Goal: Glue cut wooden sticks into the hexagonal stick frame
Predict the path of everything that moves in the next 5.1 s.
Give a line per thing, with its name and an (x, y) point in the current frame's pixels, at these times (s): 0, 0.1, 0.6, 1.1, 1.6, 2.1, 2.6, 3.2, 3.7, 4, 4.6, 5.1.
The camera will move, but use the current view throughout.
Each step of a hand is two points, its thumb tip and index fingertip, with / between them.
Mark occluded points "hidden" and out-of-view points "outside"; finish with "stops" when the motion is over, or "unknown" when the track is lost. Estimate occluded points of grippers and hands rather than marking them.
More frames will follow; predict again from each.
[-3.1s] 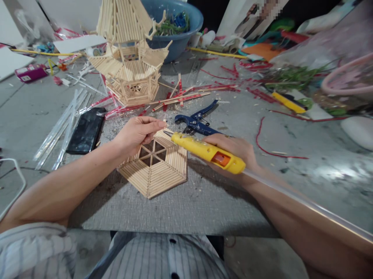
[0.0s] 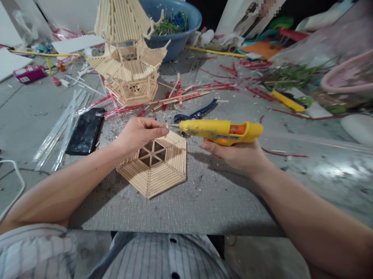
yellow hot glue gun: hidden hidden (220, 131) (227, 128) (255, 107) (251, 109) (250, 109) (249, 109) (249, 110) (247, 111) stops
short cut wooden stick: (168, 129) (168, 129) (167, 129) (166, 128) (158, 163) stops
left hand: (170, 132)/(167, 133) (170, 132)/(167, 134) (169, 132)/(166, 134) (166, 133)/(164, 135) (158, 162)/(156, 163) stops

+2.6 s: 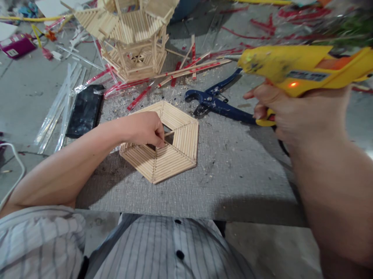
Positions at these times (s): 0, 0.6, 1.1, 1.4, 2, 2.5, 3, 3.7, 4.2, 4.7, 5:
yellow hot glue gun: (297, 71) (295, 71) (296, 72) (292, 73) (291, 74) (288, 76) (285, 78) stops
right hand: (241, 92)/(267, 86) (239, 91)/(265, 85) (241, 92)/(263, 87) (247, 92)/(263, 86) (239, 93)/(262, 89) (240, 93)/(261, 90) (236, 95)/(258, 93) (237, 96)/(256, 96) (237, 96)/(258, 93) (239, 97)/(256, 95) (240, 97)/(256, 96)

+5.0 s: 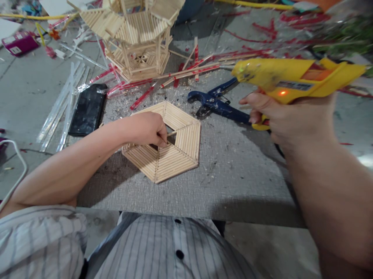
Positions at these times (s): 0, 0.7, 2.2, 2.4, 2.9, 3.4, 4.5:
yellow hot glue gun: (287, 81) (286, 81) (286, 81) (285, 81) (291, 80) (340, 56) (327, 67)
left hand: (163, 146)/(162, 147) (163, 145)/(162, 147) (163, 145)/(161, 147) (164, 145)/(162, 147) (166, 142)/(159, 146) (163, 130)/(155, 132) (168, 147)/(152, 136)
right hand: (244, 98)/(259, 98) (239, 97)/(258, 98) (239, 97)/(258, 99) (238, 97)/(256, 100) (242, 96)/(258, 99) (289, 67)/(305, 64) (301, 74)/(303, 73)

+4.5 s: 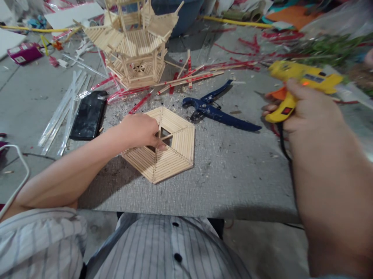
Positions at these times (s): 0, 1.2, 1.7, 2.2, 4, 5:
yellow hot glue gun: (302, 78) (299, 79) (298, 79) hidden (293, 88) (279, 98)
left hand: (166, 149)/(150, 139) (167, 153)/(150, 141) (167, 150)/(149, 142) (164, 149)/(150, 140) (151, 115)/(144, 114) unknown
right hand: (281, 84)/(283, 83) (276, 87)/(283, 83) (273, 87)/(280, 83) unknown

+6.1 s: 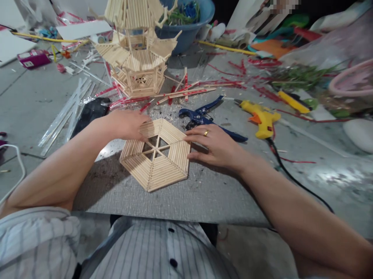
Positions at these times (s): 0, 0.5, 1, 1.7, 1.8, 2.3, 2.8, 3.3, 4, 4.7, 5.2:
hexagonal wooden stick frame: (156, 151) (155, 153) (151, 160) (167, 160) stops
long wooden stick: (180, 84) (180, 84) (180, 84) (180, 84) (180, 84) (180, 84) (180, 84) (183, 91) (190, 108) (189, 137) (186, 149)
left hand: (147, 140)/(147, 125) (148, 137)/(142, 121) (151, 138)/(146, 121) (163, 122)/(165, 121) (157, 117)/(158, 118) (153, 119)/(152, 122) (153, 120)/(151, 123) (154, 122)/(153, 122) (164, 117)/(166, 115) (178, 151)/(173, 158) (177, 154)/(174, 160)
right hand: (185, 156)/(181, 142) (188, 152)/(186, 148) (184, 165)/(184, 163) (191, 146)/(189, 148) (196, 138)/(193, 139) (190, 96)/(187, 96) (178, 97)/(173, 97) (178, 87)/(174, 92) (200, 97)/(203, 97) (191, 147)/(197, 143) (186, 157)/(183, 157)

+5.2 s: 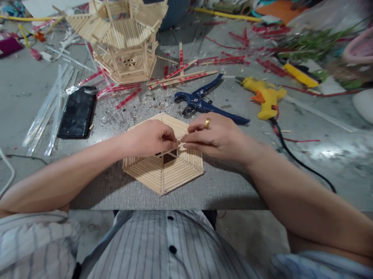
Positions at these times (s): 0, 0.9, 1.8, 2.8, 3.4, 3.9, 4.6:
long wooden stick: (182, 138) (178, 134) (184, 137) (195, 104) (183, 73) (191, 76) (216, 93)
blue pipe cutter: (198, 102) (198, 102) (198, 102) (198, 102) (207, 85) (244, 47) (248, 58)
left hand: (173, 144)/(170, 151) (163, 136)/(165, 138) (168, 150)/(165, 155) (171, 122)/(167, 131) (164, 102)/(165, 113) (167, 106)/(167, 115) (186, 128)/(184, 138)
right hand: (183, 146)/(180, 146) (189, 148)/(178, 149) (189, 148)/(179, 150) (212, 102)/(211, 90) (208, 98)/(211, 102) (221, 100)/(224, 102) (244, 107)/(227, 95)

